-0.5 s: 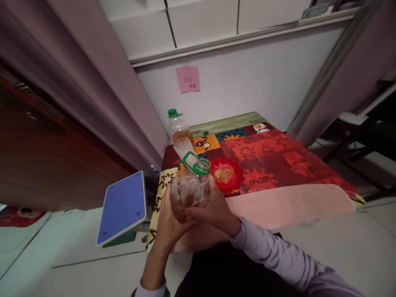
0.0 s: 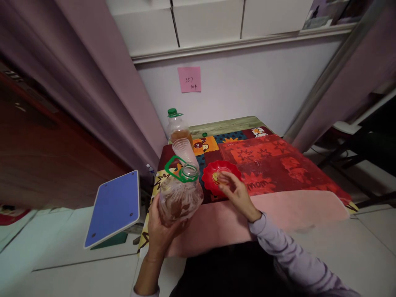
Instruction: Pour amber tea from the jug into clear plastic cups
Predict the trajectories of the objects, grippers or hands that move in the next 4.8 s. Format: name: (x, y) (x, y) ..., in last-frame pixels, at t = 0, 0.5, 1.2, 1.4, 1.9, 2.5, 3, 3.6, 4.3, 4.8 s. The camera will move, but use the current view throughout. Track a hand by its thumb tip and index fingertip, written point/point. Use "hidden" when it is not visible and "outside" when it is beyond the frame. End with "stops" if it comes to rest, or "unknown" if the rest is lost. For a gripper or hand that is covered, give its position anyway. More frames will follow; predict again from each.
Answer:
open plastic tea jug with green handle: (181, 196) (181, 198) (179, 198) (178, 200) (176, 201) hidden hidden (173, 206) (178, 203) (177, 203)
clear plastic cup: (222, 176) (223, 175) (222, 175) (222, 176) (244, 155) (264, 140) stops
right hand: (218, 185)/(220, 172) (221, 183)/(224, 165) (221, 181)/(223, 166) (219, 181)/(222, 168) (241, 156)/(247, 149) (260, 138)/(268, 136) unknown

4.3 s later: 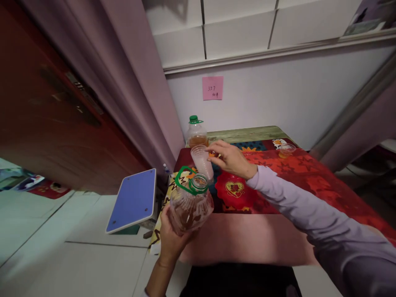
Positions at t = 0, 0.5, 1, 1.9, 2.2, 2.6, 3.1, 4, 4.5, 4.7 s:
open plastic tea jug with green handle: (191, 207) (190, 207) (190, 206) (197, 201) (200, 199) (203, 197) (207, 200) stops
clear plastic cup: (200, 156) (203, 155) (206, 137) (236, 186) stops
left hand: (192, 224)/(170, 204) (193, 225)/(169, 204) (193, 224)/(169, 204) (199, 219)/(178, 196) (202, 219)/(181, 194) (204, 215)/(187, 192) (205, 218)/(189, 193) (209, 215)/(193, 190) stops
right hand: (209, 158)/(204, 152) (203, 155)/(204, 158) (210, 144)/(212, 145) (235, 197)/(235, 191) (205, 227)/(206, 205) (199, 229)/(200, 205) (198, 235)/(198, 212) (204, 229)/(202, 212) (204, 230)/(199, 213) (204, 230)/(199, 214)

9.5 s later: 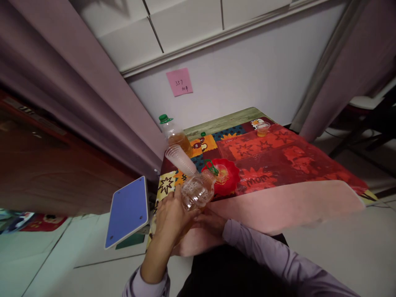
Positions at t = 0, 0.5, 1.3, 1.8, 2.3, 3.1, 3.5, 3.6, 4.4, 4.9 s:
open plastic tea jug with green handle: (196, 194) (195, 194) (196, 194) (195, 194) (195, 194) (195, 194) (195, 194) (195, 194) (190, 200) (178, 207)
left hand: (194, 209)/(181, 190) (194, 209)/(181, 189) (195, 209)/(181, 188) (195, 209)/(180, 187) (195, 208)/(181, 188) (194, 209)/(180, 186) (195, 208)/(180, 186) (196, 208)/(180, 186) (192, 215)/(174, 197) (180, 225)/(158, 207)
right hand: (192, 221)/(186, 207) (192, 221)/(186, 208) (192, 221)/(186, 207) (192, 221)/(186, 208) (192, 221)/(187, 208) (192, 221)/(186, 209) (192, 221)/(186, 208) (192, 220)/(186, 207) (191, 231)/(187, 209) (201, 231)/(198, 218)

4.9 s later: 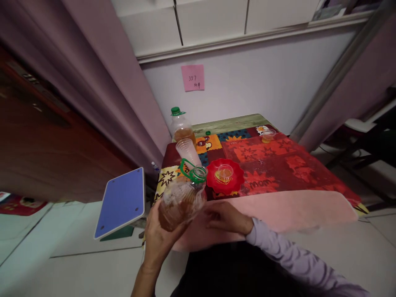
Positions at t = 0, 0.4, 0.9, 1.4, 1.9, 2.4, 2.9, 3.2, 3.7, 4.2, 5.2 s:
open plastic tea jug with green handle: (183, 200) (181, 201) (181, 200) (178, 203) (181, 203) (182, 205) (185, 202) (186, 202) (188, 201) (189, 202) (193, 197)
clear plastic cup: (225, 174) (224, 173) (223, 173) (245, 145) (255, 136) stops
clear plastic cup: hidden hidden hidden hidden hidden hidden (183, 149) (184, 150) (185, 149) (183, 137) (227, 173)
left hand: (185, 218)/(161, 198) (183, 217)/(160, 199) (183, 215)/(160, 198) (181, 216)/(159, 200) (178, 219)/(158, 201) (182, 219)/(159, 201) (184, 218)/(162, 199) (186, 217)/(164, 197) (190, 216)/(168, 196) (191, 216)/(168, 196) (194, 213)/(174, 192)
right hand: (205, 226)/(202, 214) (222, 178)/(223, 161) (223, 177)/(222, 161) (242, 144)/(248, 132) (253, 136)/(257, 128) (247, 133)/(253, 126) (187, 152)/(182, 149) (187, 150)/(188, 152) (188, 148)/(189, 152) (188, 139)/(189, 139) (229, 176)/(226, 163)

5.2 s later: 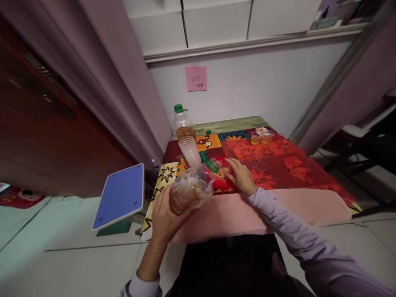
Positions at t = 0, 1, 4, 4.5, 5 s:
left hand: (192, 205)/(173, 184) (191, 203)/(173, 182) (201, 192)/(186, 173) stops
right hand: (227, 172)/(225, 160) (199, 199)/(191, 187) unknown

